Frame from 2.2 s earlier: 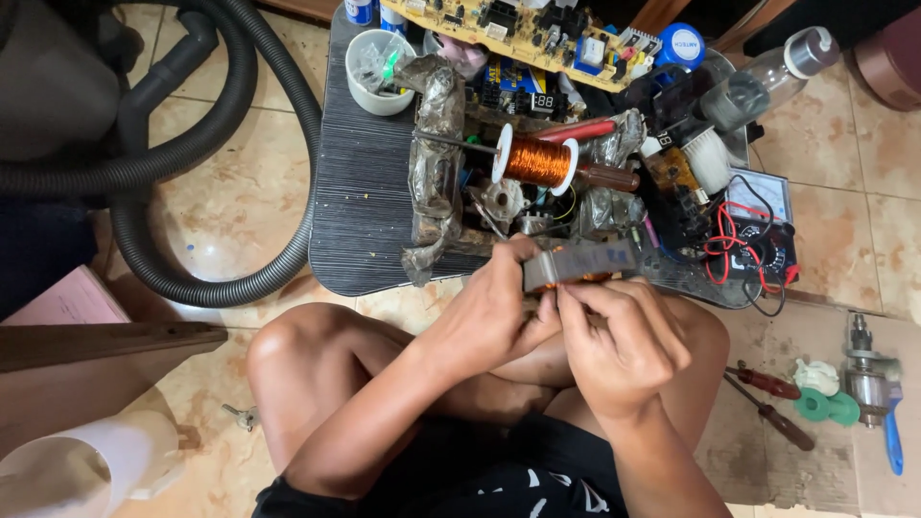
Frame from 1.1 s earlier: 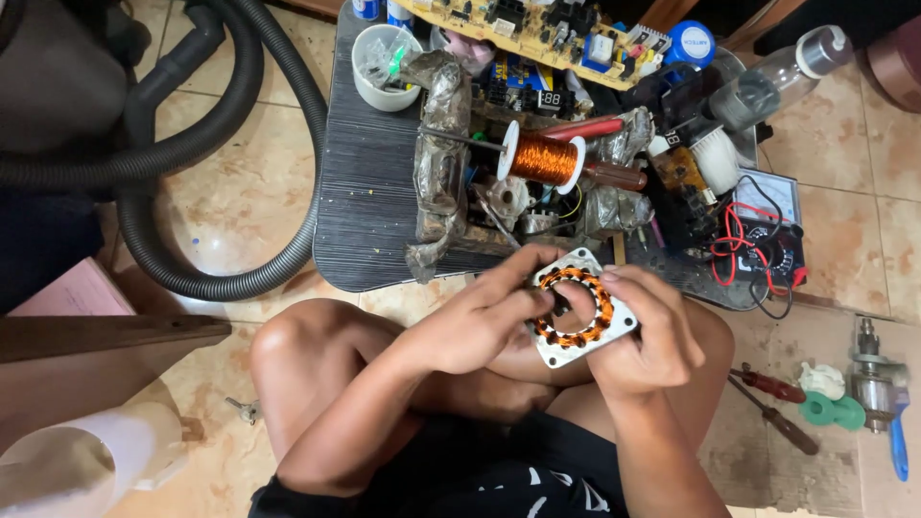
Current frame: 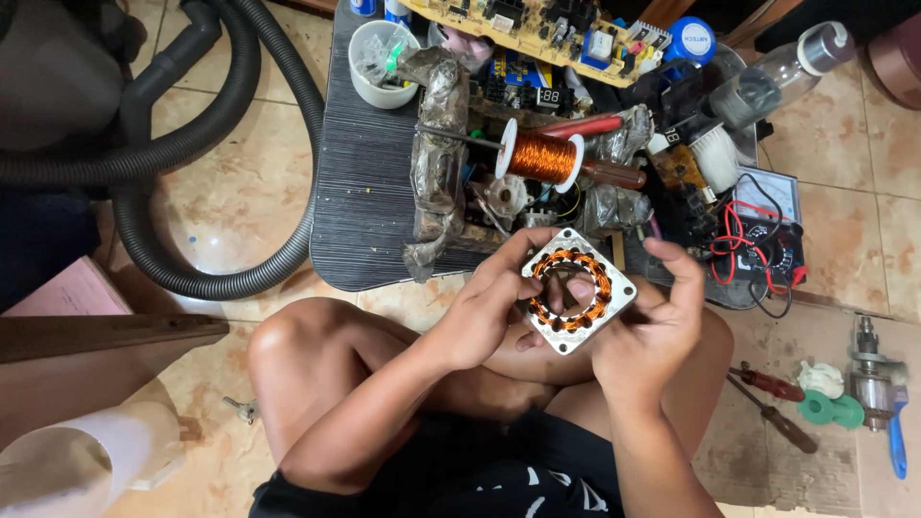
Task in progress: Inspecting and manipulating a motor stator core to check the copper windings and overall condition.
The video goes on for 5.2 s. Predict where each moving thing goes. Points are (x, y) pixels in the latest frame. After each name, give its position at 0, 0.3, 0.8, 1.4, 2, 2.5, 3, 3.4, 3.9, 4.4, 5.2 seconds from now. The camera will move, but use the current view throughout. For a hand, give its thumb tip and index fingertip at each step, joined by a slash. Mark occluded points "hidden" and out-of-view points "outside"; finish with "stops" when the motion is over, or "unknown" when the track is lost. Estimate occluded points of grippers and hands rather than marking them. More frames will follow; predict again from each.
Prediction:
square motor stator with copper windings: (570, 291) (574, 294) (565, 294) (554, 290) (541, 286) (560, 234) (556, 230) (538, 209) (488, 180) (500, 200) (419, 176)
left hand: (529, 283)/(567, 238) (541, 278)/(576, 244) (537, 263)/(564, 251) (524, 253)/(551, 248) (510, 242)/(542, 248) (485, 237)/(533, 257) (520, 238)/(545, 211) (498, 227)/(531, 203) (442, 207)/(478, 194) (455, 215)/(499, 199) (428, 217)/(407, 186)
right hand: (575, 285)/(654, 243) (557, 284)/(631, 252) (559, 272)/(612, 255) (551, 274)/(565, 242) (580, 284)/(555, 232) (561, 268)/(585, 296) (557, 286)/(576, 308) (554, 284)/(553, 287) (536, 297)/(531, 297) (544, 278)/(548, 279) (572, 236)/(543, 224)

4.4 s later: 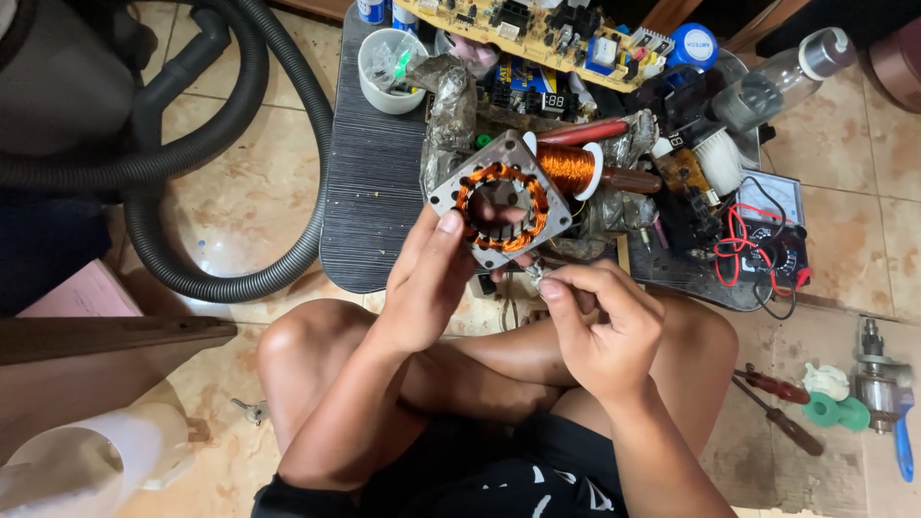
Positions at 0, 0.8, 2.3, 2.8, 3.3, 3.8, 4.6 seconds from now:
square motor stator with copper windings: (499, 201) (420, 178) (237, 170) (228, 190) (258, 158) (325, 212) (389, 230)
copper wire spool on a screwdriver: (564, 167) (564, 167) (659, 283) (663, 257) (664, 287) (701, 212) (556, 154)
left hand: (455, 216)/(499, 200) (429, 218)/(408, 188) (287, 188)/(226, 171) (293, 207)/(206, 194) (309, 173)/(236, 158) (371, 221)/(323, 181) (430, 252)/(333, 210)
right hand: (544, 278)/(548, 280) (571, 236)/(543, 225) (659, 326)/(662, 249) (657, 291)/(681, 226) (659, 336)/(669, 254) (683, 248)/(734, 190) (568, 188)/(571, 124)

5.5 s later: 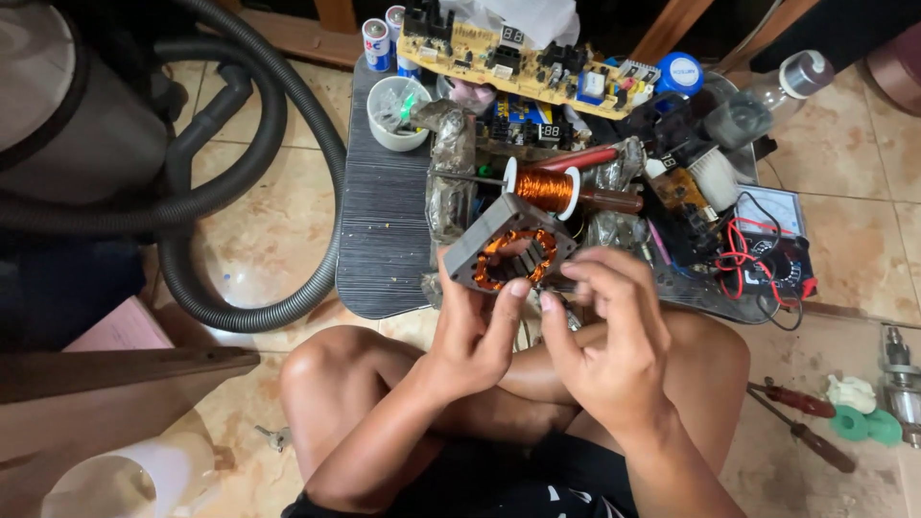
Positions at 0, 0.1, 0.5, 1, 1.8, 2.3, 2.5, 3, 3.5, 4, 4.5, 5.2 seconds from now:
square motor stator with copper windings: (509, 249) (508, 246) (511, 253) (515, 257) (547, 265) (513, 250) (521, 254) (556, 277) (576, 300) (582, 327) (588, 320) (573, 298)
left hand: (519, 290)/(502, 244) (517, 293)/(498, 239) (517, 302)/(510, 247) (518, 299)/(499, 244) (537, 303)/(523, 259) (524, 285)/(505, 243) (528, 291)/(509, 245) (545, 296)/(530, 276) (536, 319)/(553, 300) (487, 352)/(558, 264) (547, 299)/(576, 276) (536, 282)/(563, 265)
right hand: (550, 295)/(570, 268) (540, 302)/(557, 279) (542, 312)/(548, 306) (559, 299)/(570, 294) (562, 290)/(571, 290) (562, 281)/(573, 266) (560, 280)/(572, 271) (579, 267)/(572, 294) (562, 274)/(621, 251) (566, 299)/(608, 273) (582, 295)/(670, 297) (585, 293)/(645, 284)

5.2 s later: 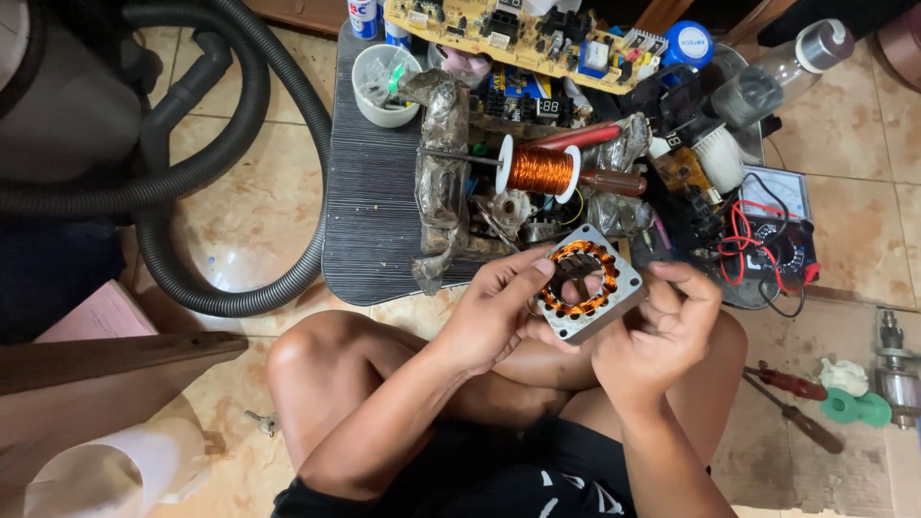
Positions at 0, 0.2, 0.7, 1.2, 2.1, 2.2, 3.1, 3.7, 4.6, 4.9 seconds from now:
square motor stator with copper windings: (581, 283) (583, 288) (569, 301) (552, 290) (557, 283) (571, 250) (550, 226) (557, 236) (510, 225) (529, 238)
left hand: (542, 266)/(571, 248) (549, 264)/(575, 248) (548, 263)/(561, 277) (533, 247)/(556, 269) (484, 227)/(555, 249) (464, 241)/(557, 266) (508, 262)/(531, 223) (535, 269)/(542, 221) (512, 268)/(496, 218) (526, 285)/(515, 226)
right hand: (595, 278)/(659, 270) (585, 281)/(655, 281) (570, 274)/(633, 284) (572, 281)/(587, 251) (606, 312)/(587, 243) (595, 282)/(582, 270) (578, 284)/(623, 231) (571, 282)/(600, 240) (582, 315)/(585, 305) (589, 307)/(613, 301)

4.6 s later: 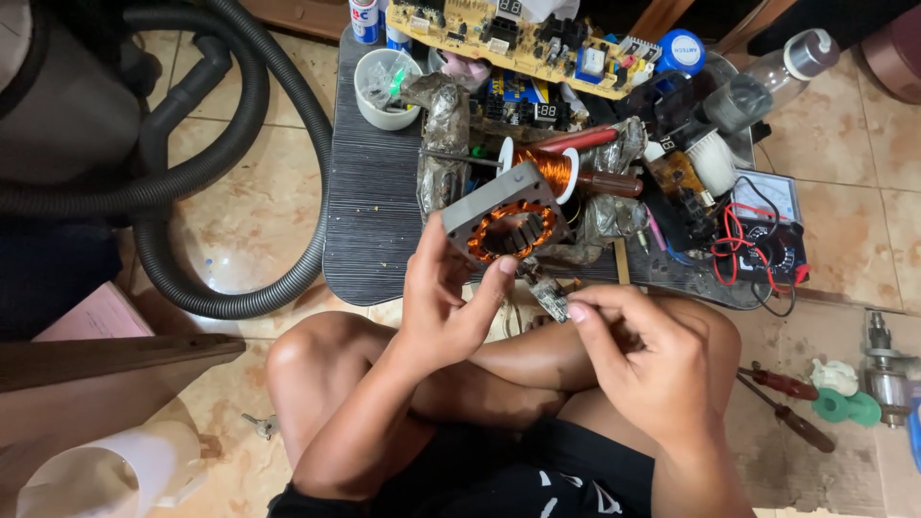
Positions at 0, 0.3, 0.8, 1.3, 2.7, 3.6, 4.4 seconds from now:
square motor stator with copper windings: (507, 223) (525, 235) (555, 261) (582, 282) (594, 319) (562, 297) (563, 305)
left hand: (508, 265)/(493, 216) (522, 282)/(511, 224) (547, 300)/(533, 253) (557, 295)/(552, 271) (578, 319)/(585, 276) (547, 283)/(558, 250) (546, 271)/(579, 266)
right hand: (578, 311)/(580, 301) (585, 304)/(607, 298) (578, 275)/(605, 288) (625, 271)/(619, 315) (583, 282)/(641, 326) (588, 298)/(585, 303) (578, 302)/(584, 309)

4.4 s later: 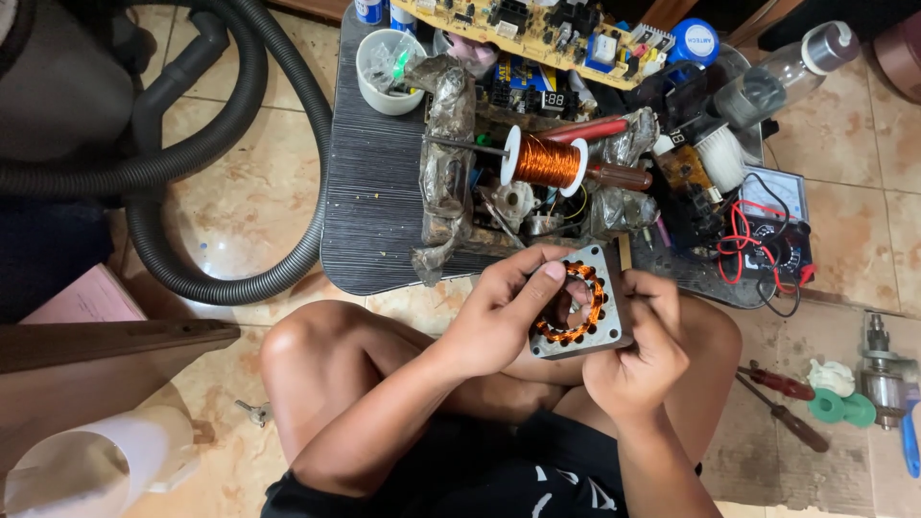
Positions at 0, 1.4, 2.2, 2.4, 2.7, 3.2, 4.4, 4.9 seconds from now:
square motor stator with copper windings: (573, 301) (563, 286) (557, 286) (559, 289) (544, 281) (564, 276) (564, 219) (561, 225)
left hand: (556, 266)/(590, 261) (542, 252)/(569, 243) (535, 247)/(564, 244) (535, 247)/(564, 249) (525, 239)/(556, 251) (542, 351)/(569, 247) (546, 274)/(556, 232) (539, 276)/(544, 225)
right hand: (588, 299)/(593, 305) (582, 288)/(575, 293) (585, 285)/(585, 293) (596, 273)/(600, 261) (608, 269)/(606, 228) (607, 279)/(595, 281) (588, 284)/(595, 270) (567, 303)/(574, 282)

